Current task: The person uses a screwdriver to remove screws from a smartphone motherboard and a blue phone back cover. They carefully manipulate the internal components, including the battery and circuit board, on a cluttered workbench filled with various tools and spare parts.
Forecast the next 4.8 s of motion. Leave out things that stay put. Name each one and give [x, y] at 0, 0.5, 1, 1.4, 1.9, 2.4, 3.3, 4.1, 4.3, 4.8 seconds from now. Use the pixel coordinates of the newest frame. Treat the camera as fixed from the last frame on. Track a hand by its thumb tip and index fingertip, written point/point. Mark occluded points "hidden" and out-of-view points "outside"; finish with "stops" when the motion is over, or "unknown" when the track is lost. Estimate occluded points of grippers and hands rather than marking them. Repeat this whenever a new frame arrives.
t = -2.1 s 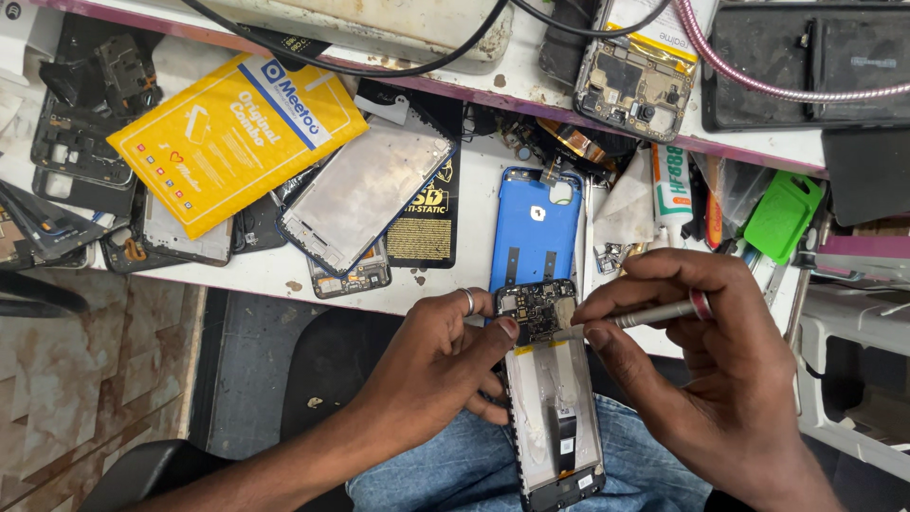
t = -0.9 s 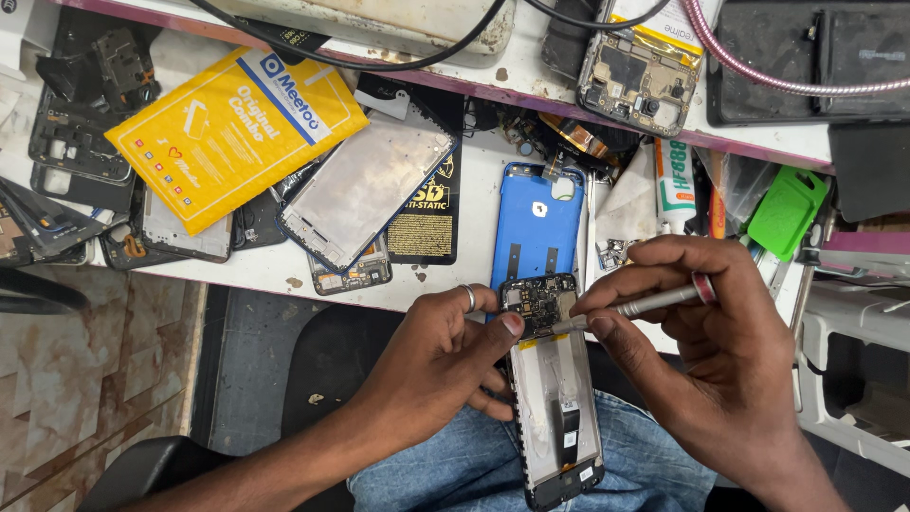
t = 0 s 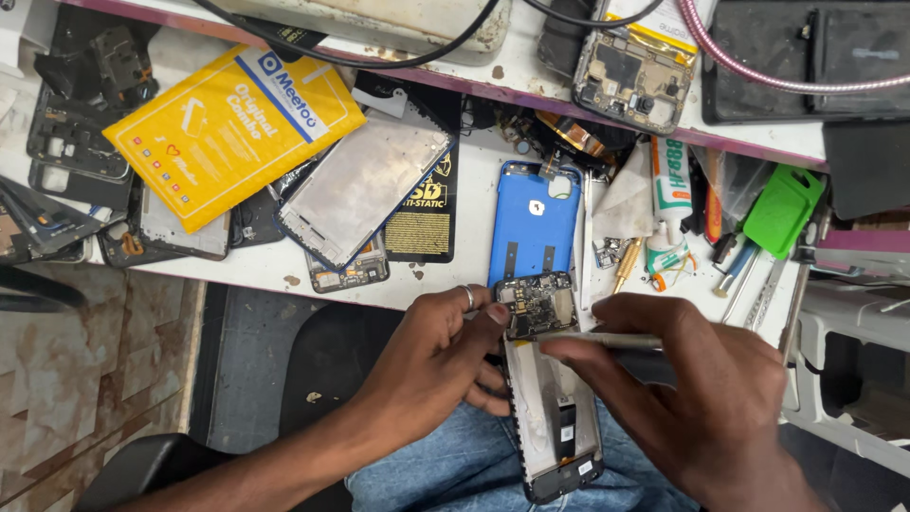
silver screwdriver with red cap: [611, 340] [607, 344] [614, 345] [684, 319] [666, 322] [661, 331] [640, 361] [697, 354] [684, 358] [670, 360]
left hand: [502, 306]/[521, 329] [506, 316]/[521, 333] [505, 312]/[516, 333] [508, 312]/[525, 330] [513, 317]/[531, 332] [516, 318]/[530, 338] [544, 369]/[550, 360] [542, 361]/[551, 352] [542, 360]/[554, 355] [540, 355]/[549, 360]
right hand: [568, 355]/[603, 292] [584, 380]/[589, 322] [567, 353]/[610, 307] [661, 308]/[706, 274] [642, 311]/[685, 282] [638, 326]/[695, 300] [606, 355]/[681, 332] [668, 331]/[747, 307] [658, 342]/[735, 310] [637, 352]/[714, 321]

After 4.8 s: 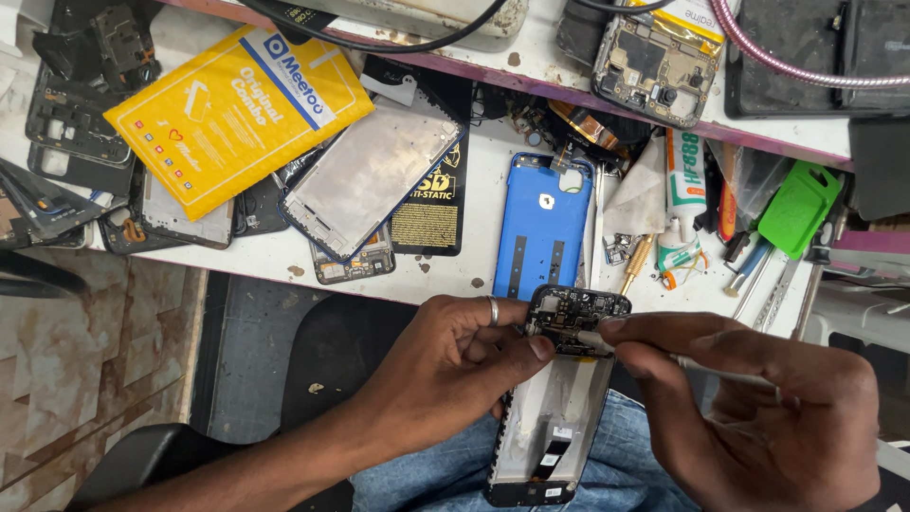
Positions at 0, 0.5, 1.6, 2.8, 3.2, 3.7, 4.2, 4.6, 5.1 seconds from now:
silver screwdriver with red cap: [685, 363] [666, 361] [739, 294] [643, 339] [681, 369] [701, 343] [697, 348] [693, 359] [662, 364]
left hand: [548, 353]/[556, 358] [539, 349]/[555, 358] [543, 357]/[555, 358] [559, 393]/[569, 376] [550, 381]/[569, 362] [545, 366]/[559, 348] [543, 364]/[557, 342] [544, 361]/[559, 343] [541, 357]/[556, 351]
right hand: [650, 353]/[734, 324] [631, 358]/[716, 336] [743, 264]/[791, 245] [574, 350]/[573, 308] [665, 268]/[641, 275] [676, 325]/[776, 302] [668, 338]/[717, 324] [641, 361]/[656, 342] [632, 359]/[706, 324]

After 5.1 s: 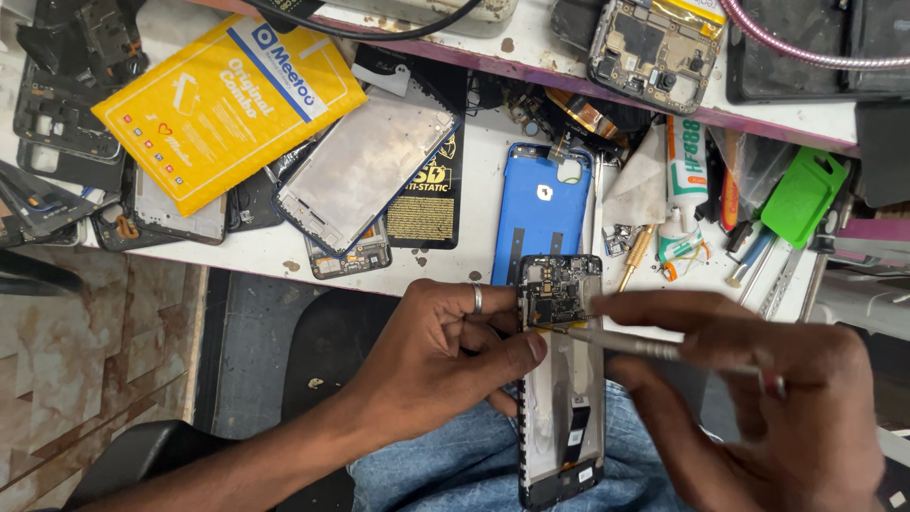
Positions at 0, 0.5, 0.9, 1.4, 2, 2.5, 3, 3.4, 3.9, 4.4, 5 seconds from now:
opened smartphone with exposed motherboard: [562, 378] [561, 377] [562, 376] [557, 383] [554, 382] [530, 407] [518, 416] [517, 415] [518, 414] [520, 397] [519, 397]
silver screwdriver with red cap: [665, 351] [676, 342] [714, 328] [693, 332] [757, 302] [694, 243] [624, 249] [614, 247] [619, 244] [676, 249] [639, 283]
left hand: [541, 347]/[556, 340] [543, 351]/[554, 341] [543, 353]/[555, 337] [545, 342]/[549, 343] [533, 327]/[545, 344] [530, 353]/[537, 367] [535, 361]/[537, 384] [532, 360]/[537, 377] [531, 357]/[537, 372] [521, 332]/[532, 353] [520, 330]/[530, 351]
right hand: [634, 347]/[711, 309] [649, 345]/[726, 304] [676, 332]/[768, 285] [664, 328]/[749, 286] [715, 309]/[785, 258] [677, 245]/[734, 217] [619, 253]/[644, 237] [606, 255]/[625, 241] [610, 249]/[632, 233] [692, 241]/[719, 221] [650, 284]/[672, 255]

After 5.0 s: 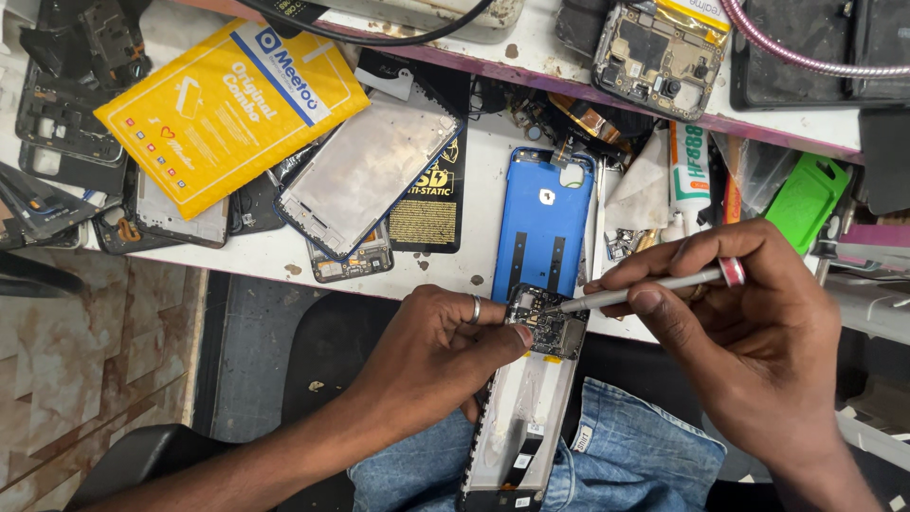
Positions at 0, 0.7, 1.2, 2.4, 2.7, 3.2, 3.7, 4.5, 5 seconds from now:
silver screwdriver with red cap: [644, 290] [632, 347] [707, 276] [679, 267] [680, 267] [678, 267] [675, 271] [681, 262] [683, 263]
right hand: [655, 290]/[678, 262] [600, 362]/[648, 325] [711, 269]/[750, 242] [693, 250]/[715, 231] [691, 251]/[715, 233] [694, 248]/[715, 231] [686, 245]/[698, 231] [697, 233]/[712, 224] [699, 241]/[719, 229]

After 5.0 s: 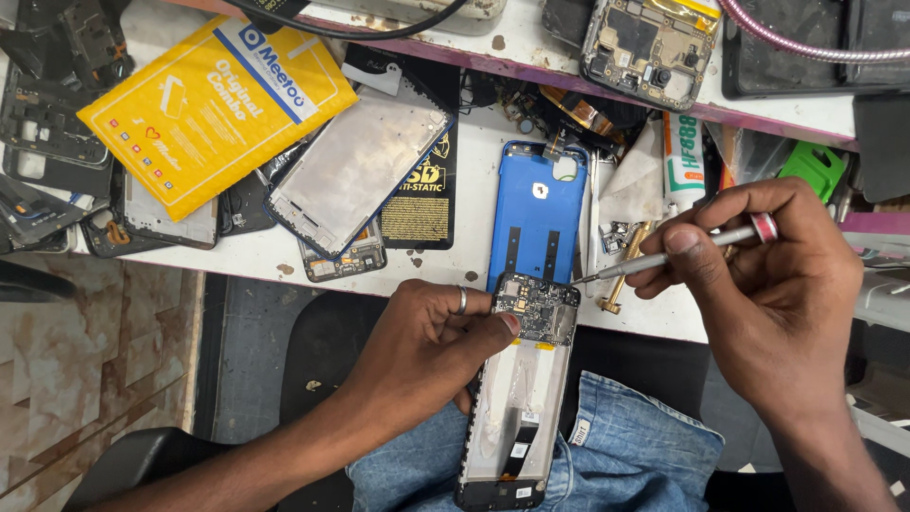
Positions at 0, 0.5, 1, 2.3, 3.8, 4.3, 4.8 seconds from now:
opened smartphone with exposed motherboard: [519, 393] [520, 393] [520, 393] [517, 405] [532, 406] stops
silver screwdriver with red cap: [674, 253] [673, 253] [670, 254] [611, 333] [702, 263] [676, 268] [671, 266]
left hand: [515, 323]/[522, 341] [516, 325]/[523, 340] [517, 325]/[525, 344] [523, 343]/[519, 374] [531, 347]/[533, 364] stops
right hand: [690, 231]/[709, 218] [687, 229]/[704, 216] [684, 231]/[699, 221] [556, 336]/[547, 326] [712, 243]/[766, 213] [675, 255]/[725, 222] [674, 252]/[717, 221]

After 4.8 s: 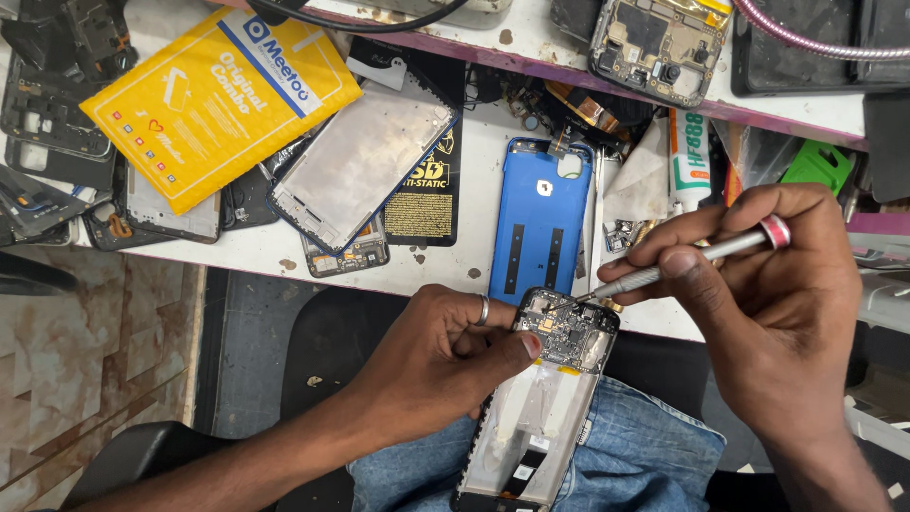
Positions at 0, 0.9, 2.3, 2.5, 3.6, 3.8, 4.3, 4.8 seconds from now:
opened smartphone with exposed motherboard: [537, 404] [536, 405] [533, 404] [535, 405] [536, 403] [542, 412] [553, 446] [562, 422]
silver screwdriver with red cap: [682, 265] [676, 264] [680, 267] [680, 268] [695, 267] [686, 284] [626, 287] [319, 41]
left hand: [536, 348]/[541, 362] [537, 349]/[543, 361] [535, 343]/[534, 366] [536, 345]/[534, 368] [537, 343]/[537, 365] [537, 358]/[540, 375] [529, 455]/[536, 457] [527, 440]/[525, 440]
right hand: [686, 251]/[731, 219] [681, 251]/[721, 222] [690, 262]/[733, 230] [682, 254]/[724, 224] [696, 259]/[741, 225] [684, 284]/[727, 248] [622, 298]/[667, 279] [339, 47]/[349, 44]

